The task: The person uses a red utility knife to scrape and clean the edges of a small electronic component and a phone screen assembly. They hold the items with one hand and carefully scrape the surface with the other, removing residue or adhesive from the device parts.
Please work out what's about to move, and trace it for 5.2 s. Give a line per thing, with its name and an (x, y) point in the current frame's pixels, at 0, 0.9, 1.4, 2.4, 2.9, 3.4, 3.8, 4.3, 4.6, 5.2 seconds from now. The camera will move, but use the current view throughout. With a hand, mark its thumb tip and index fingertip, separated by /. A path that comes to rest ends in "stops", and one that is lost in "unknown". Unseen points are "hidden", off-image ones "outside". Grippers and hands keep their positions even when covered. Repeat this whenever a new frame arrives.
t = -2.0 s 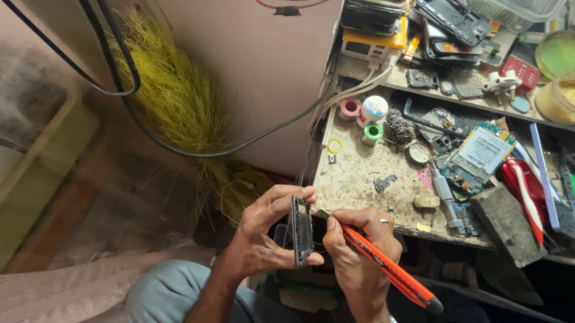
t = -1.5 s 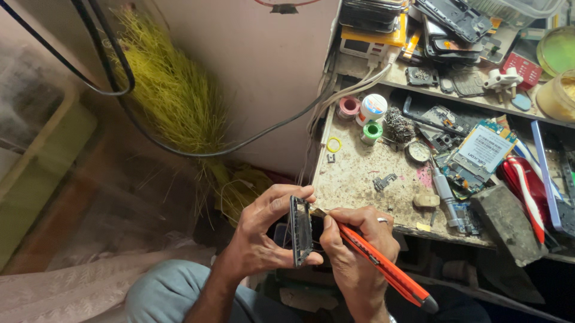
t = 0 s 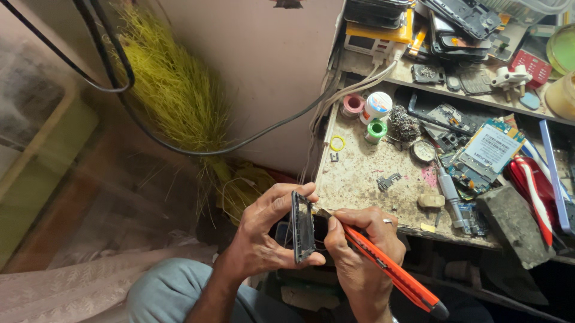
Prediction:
red utility knife: (385, 263) (381, 264) (383, 267) (368, 249) (387, 266) stops

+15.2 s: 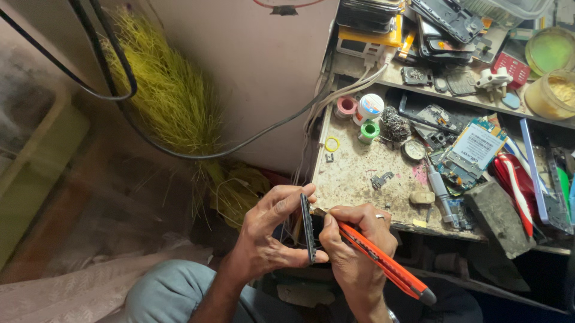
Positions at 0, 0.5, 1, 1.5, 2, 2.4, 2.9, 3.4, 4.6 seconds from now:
black phone screen assembly: (308, 229) (309, 229) (308, 229) (307, 227) (302, 220) (301, 214) stops
left hand: (323, 262)/(310, 186) (323, 261)/(310, 186) (322, 262)/(306, 188) (322, 262)/(309, 188) (322, 254)/(306, 190) stops

